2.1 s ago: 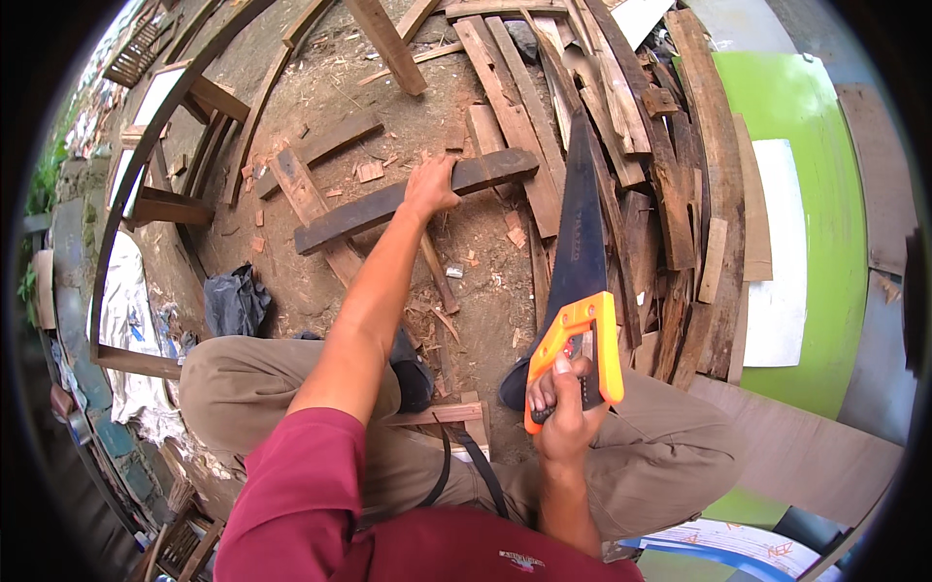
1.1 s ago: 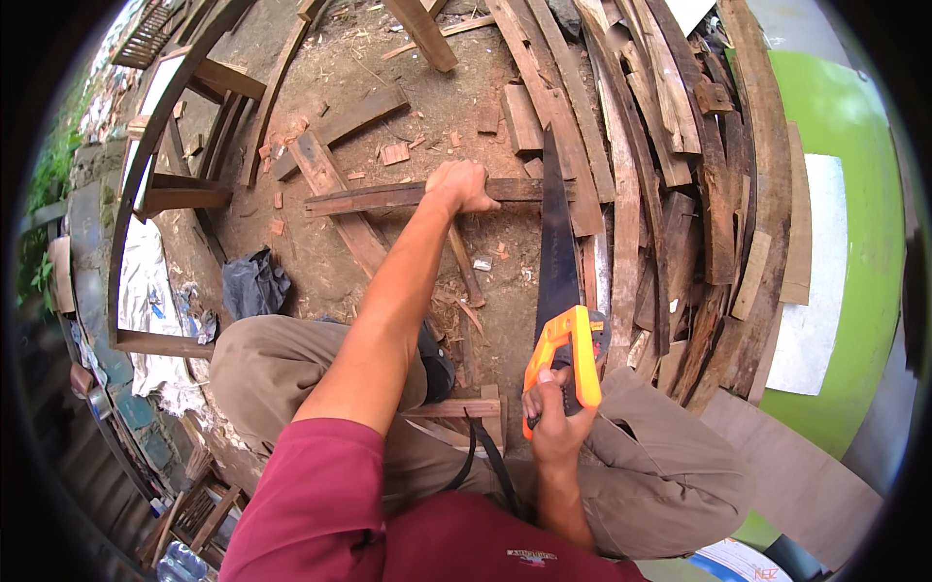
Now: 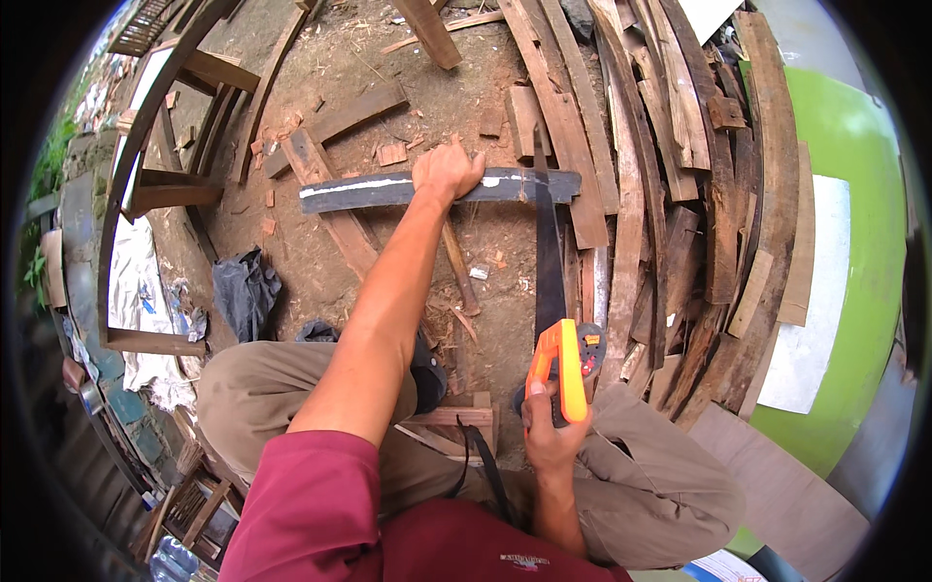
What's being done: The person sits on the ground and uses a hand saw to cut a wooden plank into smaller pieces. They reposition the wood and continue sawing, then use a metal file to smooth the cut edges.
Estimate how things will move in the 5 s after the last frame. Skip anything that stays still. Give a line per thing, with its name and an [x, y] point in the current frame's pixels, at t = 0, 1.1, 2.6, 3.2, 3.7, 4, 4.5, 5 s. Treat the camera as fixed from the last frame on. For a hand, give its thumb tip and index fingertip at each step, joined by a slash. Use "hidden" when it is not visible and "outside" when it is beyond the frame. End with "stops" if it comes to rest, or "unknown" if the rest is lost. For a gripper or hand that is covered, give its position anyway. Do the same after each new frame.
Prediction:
dark wooden plank: [440, 188] [439, 192] [438, 190] [434, 186] [439, 219] [301, 294] [292, 431] [337, 457]
hand saw with orange handle: [552, 291] [527, 271] [603, 292] [600, 321] [661, 314] [609, 255] [426, 559] [426, 559]
left hand: [480, 156]/[452, 161] [486, 162]/[460, 173] [509, 147]/[493, 161] [483, 202]/[484, 161] [492, 225]/[483, 181] [280, 299]/[345, 226] [186, 376]/[252, 389] [215, 427]/[339, 454]
right hand: [532, 384]/[531, 403] [499, 349]/[502, 364] [580, 395]/[572, 403] [569, 449]/[560, 462] [593, 391]/[606, 378] [569, 311]/[585, 298] [152, 367]/[233, 181] [68, 292]/[148, 264]

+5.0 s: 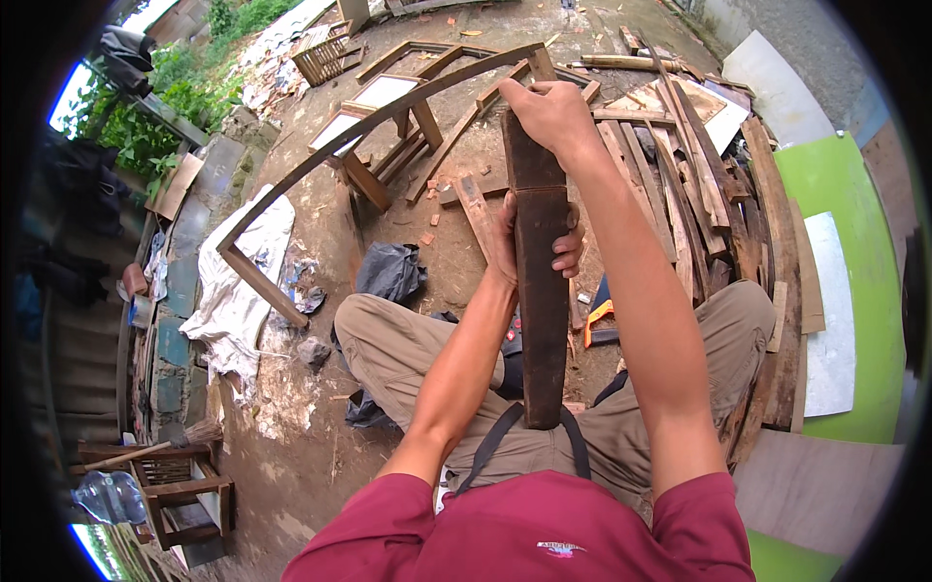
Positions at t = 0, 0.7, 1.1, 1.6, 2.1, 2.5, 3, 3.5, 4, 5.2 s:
dark wooden plank: [542, 262] [560, 266] [574, 252] [593, 209] [526, 267] [549, 268] [575, 256] [569, 254] [573, 256] [562, 263]
hand saw with orange handle: [601, 303] [601, 303] [601, 303] [601, 303] [601, 303] [648, 224] [679, 268] [645, 168] [659, 218] [655, 220]
left hand: [496, 192]/[569, 222] [520, 198]/[596, 220] [604, 203]/[594, 208] [651, 171]/[625, 175] [567, 281]/[551, 269] [582, 272]/[568, 268] [629, 237]/[601, 247] [603, 226]/[587, 241] [600, 223]/[585, 239] [594, 275]/[583, 252]
right hand: [504, 87]/[524, 117] [540, 77]/[548, 109] [576, 59]/[590, 92] [727, 65]/[720, 81] [605, 345]/[623, 345] [607, 338]/[617, 348] [710, 362]/[704, 374] [662, 303]/[664, 318] [670, 334]/[675, 343] [656, 336]/[660, 348]

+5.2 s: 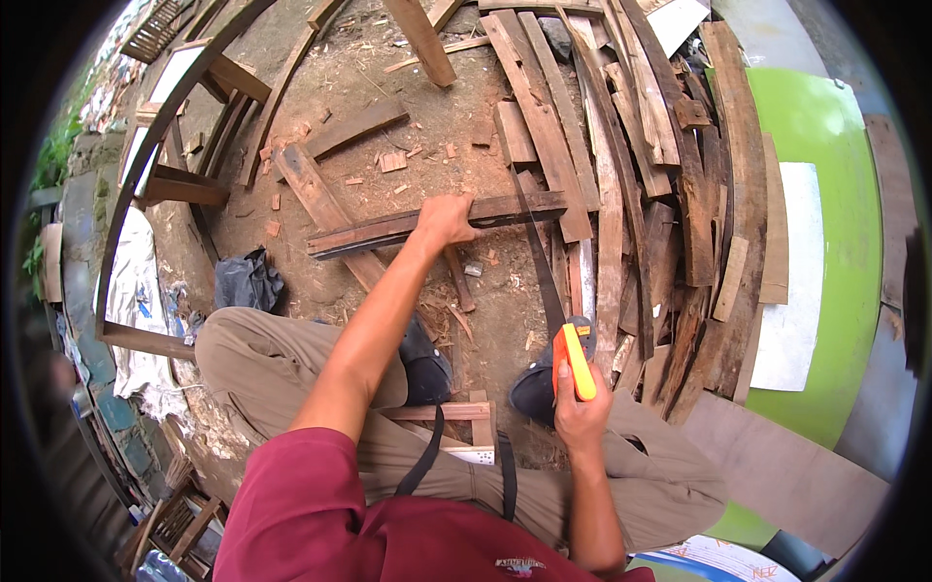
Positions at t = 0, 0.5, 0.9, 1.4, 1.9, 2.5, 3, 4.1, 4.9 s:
dark wooden plank: [437, 223] [434, 225] [418, 221] [415, 217] [421, 239] [378, 213] [381, 272] [323, 245] [334, 258]
hand saw with orange handle: [548, 291] [554, 313] [526, 267] [514, 247] [512, 321] [613, 238] [576, 265] stops
hammer with wooden handle: [457, 274] [457, 274] [457, 274] [457, 274] [457, 274] [457, 274] [442, 268] [458, 257] [467, 215]
left hand: [482, 233]/[465, 200] [480, 223]/[464, 206] [465, 224]/[438, 204] [471, 222]/[438, 198] [474, 260]/[452, 227] [373, 190]/[371, 208] [327, 265]/[312, 275] [288, 259]/[263, 248] [286, 282]/[288, 268]
right hand: [561, 365]/[567, 374] [569, 367]/[574, 370] [544, 317]/[549, 330] [522, 297]/[530, 317] [528, 370]/[531, 381] [570, 272]/[587, 281] [463, 286]/[475, 271] [458, 280]/[475, 274] [451, 243]/[461, 244]

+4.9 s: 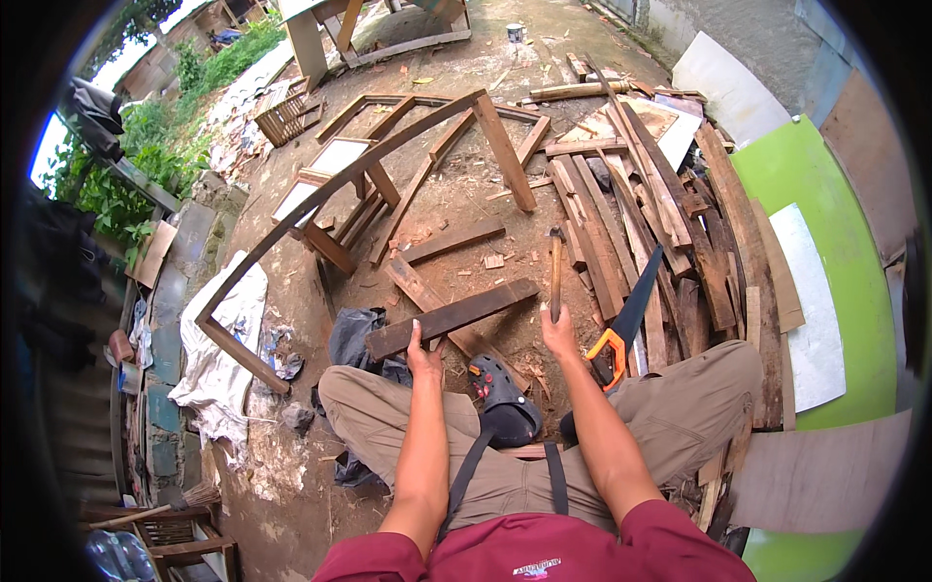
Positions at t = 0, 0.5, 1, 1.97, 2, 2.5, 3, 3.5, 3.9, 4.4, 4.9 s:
dark wooden plank: [453, 316] [450, 317] [431, 329] [459, 318] [458, 318] [465, 326] [408, 329] [403, 336] [427, 331] [471, 302] [466, 326]
hammer with wooden handle: [555, 279] [561, 201] [546, 250] [554, 265] [552, 265] [487, 253] [500, 302] [525, 337] stops
left hand: [414, 322]/[412, 319] [403, 327]/[409, 321] [403, 329]/[402, 324] [382, 350]/[413, 330] [384, 350]/[415, 330] [473, 333]/[449, 297] [418, 323]/[392, 304] [409, 338]/[396, 321] [453, 343]/[434, 309] [489, 315]/[463, 265] [485, 342]/[463, 287]
right hand: [542, 309]/[547, 315] [567, 237]/[546, 262] [544, 273]/[535, 303] [519, 286]/[529, 305] [517, 284]/[525, 302] [479, 313]/[501, 298] [512, 322]/[528, 328] [557, 344]/[567, 332] [562, 264]/[572, 256] [653, 386]/[658, 390] [652, 400]/[667, 393]

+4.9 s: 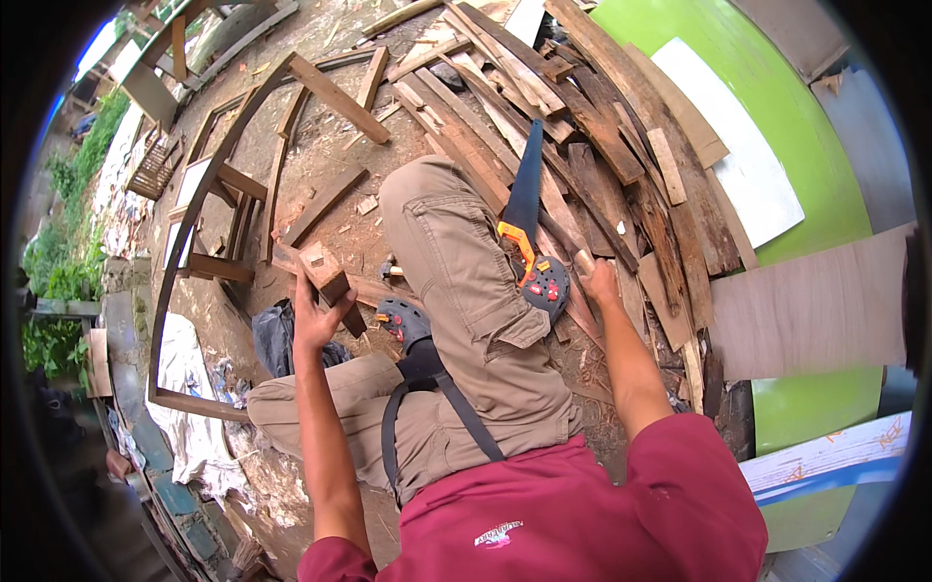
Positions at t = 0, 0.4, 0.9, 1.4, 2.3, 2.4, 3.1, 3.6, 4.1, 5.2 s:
dark wooden plank: [332, 287] [324, 302] [288, 329] [255, 341] [287, 270] [288, 274] [303, 285] stops
long metal blade with wooden handle: [559, 237] [597, 191] outside [301, 99] [286, 243] [286, 251] [299, 266] stops
left hand: [355, 294]/[316, 251] [336, 302]/[305, 268] [252, 324]/[253, 298] [215, 334]/[220, 312] [291, 269]/[289, 270] [293, 274]/[285, 280] [307, 282]/[297, 284] stops
right hand: [580, 279]/[595, 267] [633, 264]/[641, 253] [483, 57]/[491, 54] [372, 155]/[375, 133] [313, 249]/[325, 236] [315, 252]/[324, 239] [321, 262]/[328, 250] stops

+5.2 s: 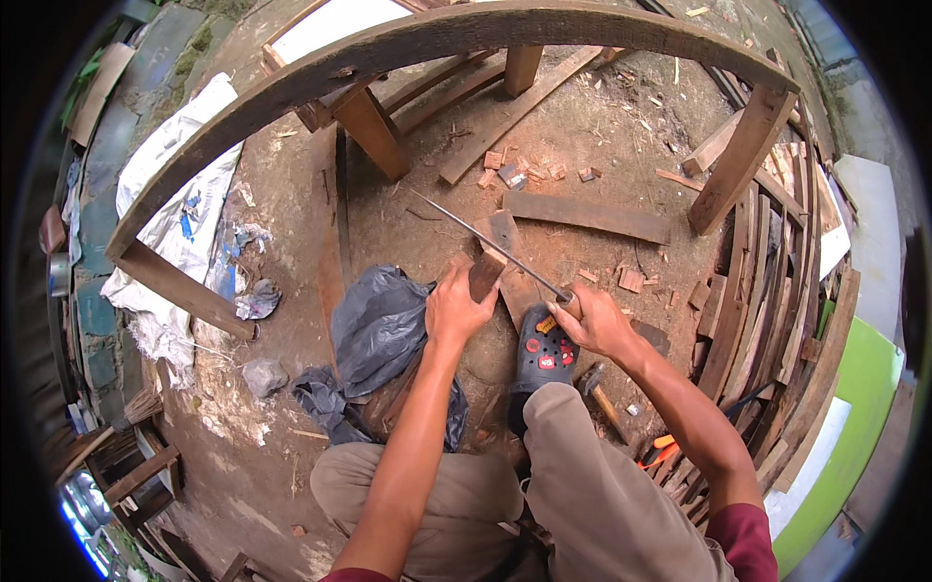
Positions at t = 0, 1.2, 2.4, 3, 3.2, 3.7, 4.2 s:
long metal blade with wooden handle: [501, 250] [497, 255] [485, 236] [492, 236] [483, 214] stops
left hand: [495, 283]/[470, 264] [494, 283]/[467, 262] [490, 263]/[456, 268] stops
right hand: [553, 310]/[573, 303] [552, 307]/[574, 305] [530, 277]/[548, 279] [535, 276]/[550, 275] [534, 269]/[549, 269] [535, 267]/[549, 266] [536, 271]/[551, 275]

